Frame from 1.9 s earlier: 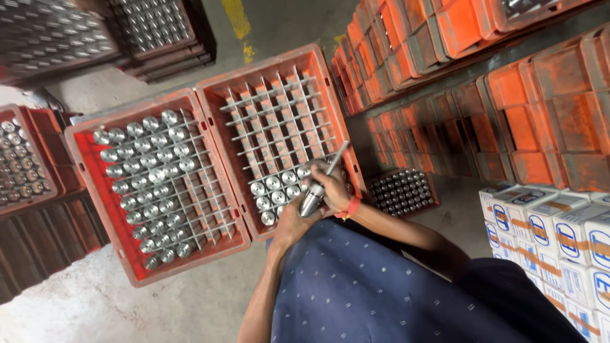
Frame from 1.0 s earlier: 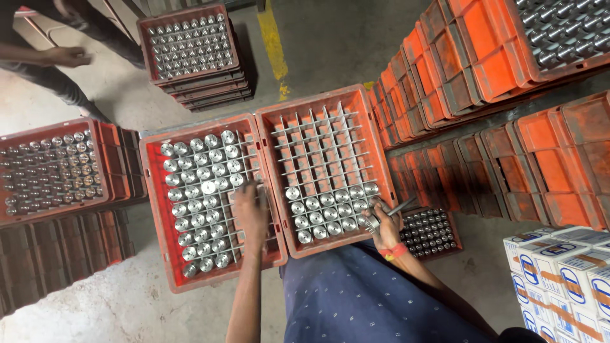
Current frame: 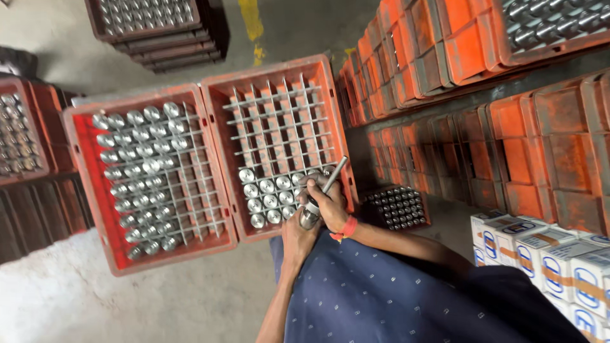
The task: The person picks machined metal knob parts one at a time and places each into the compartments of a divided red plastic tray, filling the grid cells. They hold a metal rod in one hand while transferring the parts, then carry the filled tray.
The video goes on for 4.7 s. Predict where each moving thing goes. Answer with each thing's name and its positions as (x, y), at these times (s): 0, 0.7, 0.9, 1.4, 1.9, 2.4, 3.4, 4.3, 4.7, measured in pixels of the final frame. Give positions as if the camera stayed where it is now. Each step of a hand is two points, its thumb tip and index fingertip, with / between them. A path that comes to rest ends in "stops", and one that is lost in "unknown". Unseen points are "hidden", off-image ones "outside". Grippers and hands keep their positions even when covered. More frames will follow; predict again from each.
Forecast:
metal rod gauge: (329, 183) (334, 163) (339, 159) (342, 180) (331, 172) (305, 149) (357, 170) (331, 142) (327, 158)
machined steel cylinder: (309, 217) (282, 193) (262, 175) (260, 165) stops
machined steel cylinder: (169, 163) (169, 163) (169, 163) (172, 174) (175, 186) (284, 180) (279, 160) stops
machined steel cylinder: (179, 143) (179, 143) (179, 143) (179, 143) (179, 143) (179, 143) (179, 143) (292, 175) (310, 185)
left hand: (321, 221)/(312, 213) (293, 205)/(276, 192) (261, 198)/(268, 177) (184, 169)/(166, 158) (192, 183)/(189, 179) (291, 187)/(281, 168) (217, 154)/(202, 145) (303, 176)/(294, 167) (317, 197)/(315, 186)
right hand: (310, 183)/(304, 187) (318, 154)/(312, 150) (323, 149)/(316, 148) (328, 172)/(324, 172) (314, 166)/(307, 162) (286, 145)/(281, 146) (338, 163)/(334, 161) (313, 140)/(306, 139) (307, 157)/(302, 160)

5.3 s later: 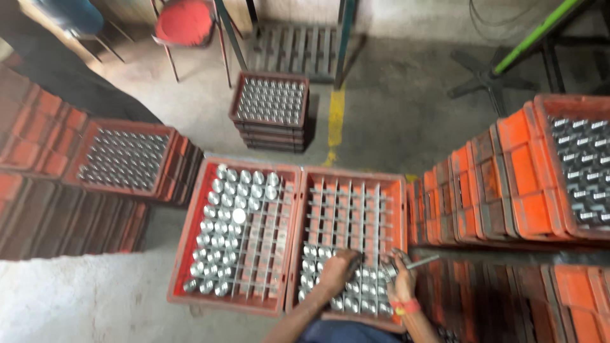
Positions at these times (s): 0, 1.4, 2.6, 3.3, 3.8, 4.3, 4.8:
metal rod gauge: (413, 266) (387, 257) (431, 285) (418, 285) (391, 260) (374, 277) (438, 276)
machined steel cylinder: (254, 204) (348, 283) (386, 263) stops
machined steel cylinder: (271, 192) (271, 192) (271, 192) (271, 192) (320, 249) (351, 297) (368, 266)
left hand: (356, 262)/(359, 254) (352, 293)/(349, 279) (362, 253)/(364, 245) (281, 192)/(265, 179) (331, 256)/(330, 253) (353, 309)/(349, 290) (365, 283)/(369, 262)
right hand: (397, 249)/(392, 244) (368, 248)/(366, 246) (419, 263)/(413, 259) (400, 273)/(393, 267) (372, 252)/(368, 248) (357, 267)/(351, 270) (426, 256)/(420, 251)

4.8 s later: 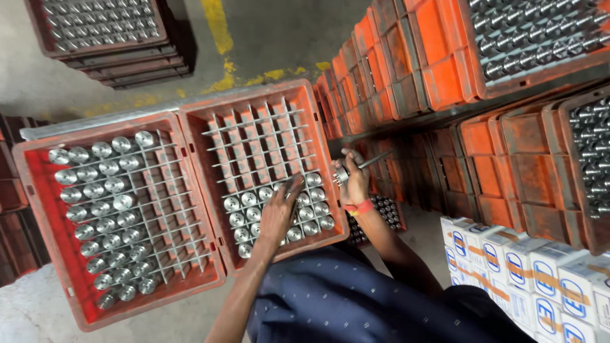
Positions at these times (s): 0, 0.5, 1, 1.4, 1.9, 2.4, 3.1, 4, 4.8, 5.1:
metal rod gauge: (363, 166) (356, 191) (348, 199) (310, 195) (304, 209) (327, 190) (334, 194) (309, 211) (332, 198) (335, 196)
machined steel cylinder: (144, 139) (144, 139) (129, 156) (245, 219) (284, 238) (225, 190) stops
machined steel cylinder: (129, 162) (129, 162) (129, 162) (129, 162) (129, 162) (129, 162) (130, 163) (289, 239) (241, 182) (241, 182)
left hand: (298, 200)/(296, 179) (171, 151)/(142, 139) (144, 162)/(113, 158) (261, 217)/(250, 211) (296, 243)/(288, 231) (220, 209)/(226, 185) (143, 166)/(118, 153) (304, 245)/(291, 235) (164, 172)/(154, 166) (137, 144)/(109, 133)
right hand: (349, 151)/(342, 147) (339, 182)/(334, 180) (332, 190)/(326, 189) (290, 194)/(284, 194) (284, 207)/(279, 211) (311, 184)/(306, 183) (319, 190)/(312, 191) (287, 210)/(282, 214) (316, 193)/(308, 192) (320, 190)/(314, 190)

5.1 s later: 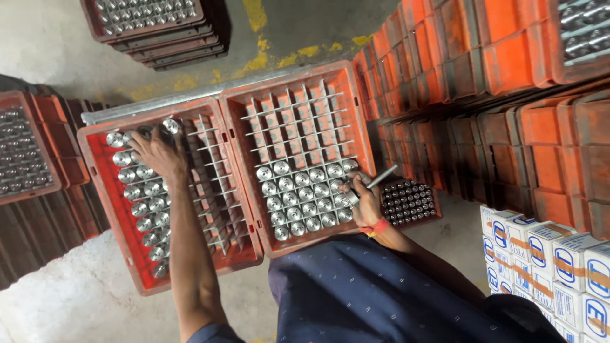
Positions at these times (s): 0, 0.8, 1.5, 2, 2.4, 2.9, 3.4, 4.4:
metal rod gauge: (372, 184) (354, 181) (349, 184) (378, 172) (382, 184) (374, 193) (349, 181) (379, 180)
machined steel cylinder: (172, 126) (323, 210) (331, 212) (298, 164) stops
machined steel cylinder: (194, 262) (194, 262) (194, 262) (194, 262) (187, 267) (179, 274) (311, 216) (312, 160)
left hand: (182, 129)/(157, 119) (328, 212)/(321, 203) (343, 227)/(333, 210) (288, 188)/(294, 159) (213, 239)/(200, 230) (184, 278)/(167, 269) (318, 217)/(311, 208) (297, 181)/(297, 173)
right hand: (357, 177)/(350, 177) (335, 176)/(330, 176) (332, 181)/(326, 183) (362, 162)/(356, 160) (364, 178)/(360, 178) (355, 188)/(348, 188) (329, 178)/(326, 177) (361, 173)/(358, 171)

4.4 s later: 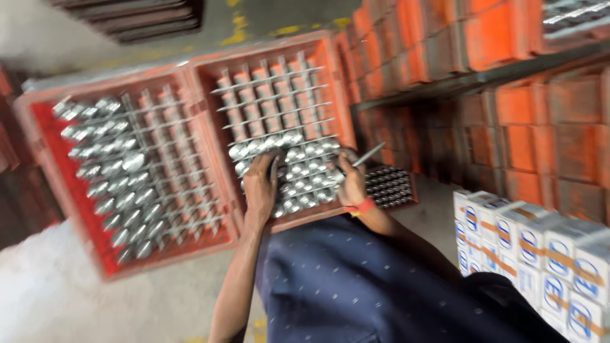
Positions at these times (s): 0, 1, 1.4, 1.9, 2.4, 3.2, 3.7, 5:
metal rod gauge: (359, 162) (342, 173) (328, 166) (366, 146) (376, 155) (360, 171) (329, 161) (363, 165)
machined steel cylinder: (144, 249) (139, 248) (299, 202) (303, 161) (305, 134) stops
machined steel cylinder: (125, 255) (125, 255) (125, 255) (125, 255) (125, 255) (92, 275) (300, 194) (322, 130)
left hand: (274, 161)/(275, 153) (171, 235)/(141, 233) (310, 205)/(299, 195) (310, 173)/(293, 151) (228, 192)/(221, 178) (95, 284)/(74, 276) (312, 197)/(301, 188) (180, 216)/(156, 211)
right hand: (341, 154)/(338, 152) (326, 171)/(322, 170) (306, 164)/(301, 167) (350, 136)/(345, 136) (358, 148)/(355, 148) (342, 166)/(336, 165) (308, 157)/(305, 159) (346, 156)/(340, 156)

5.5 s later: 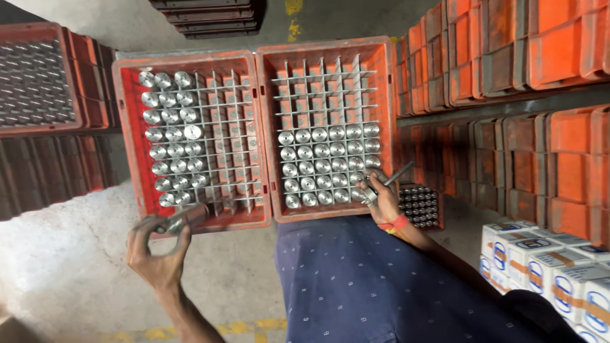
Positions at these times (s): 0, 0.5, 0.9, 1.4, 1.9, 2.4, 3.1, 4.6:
metal rod gauge: (390, 181) (362, 166) (359, 175) (391, 162) (390, 174) (369, 177) (365, 172) (393, 177)
machined steel cylinder: (185, 220) (324, 193) (335, 198) (280, 124) stops
machined steel cylinder: (183, 198) (183, 198) (183, 198) (183, 198) (189, 200) (194, 201) (341, 202) (299, 122)
machined steel cylinder: (167, 200) (167, 200) (167, 200) (167, 200) (167, 200) (167, 200) (167, 200) (152, 213)
left hand: (190, 224)/(165, 218) (329, 197)/(322, 189) (347, 212)/(338, 198) (274, 142)/(282, 122) (199, 201)/(170, 193) (221, 193)/(194, 188) (350, 215)/(345, 206) (158, 218)/(137, 216)
right hand: (371, 174)/(365, 172) (341, 160)/(337, 160) (339, 169)/(335, 174) (375, 152)/(370, 148) (372, 166)/(370, 169) (352, 170)/(348, 170) (346, 170)/(342, 174) (376, 171)/(370, 171)

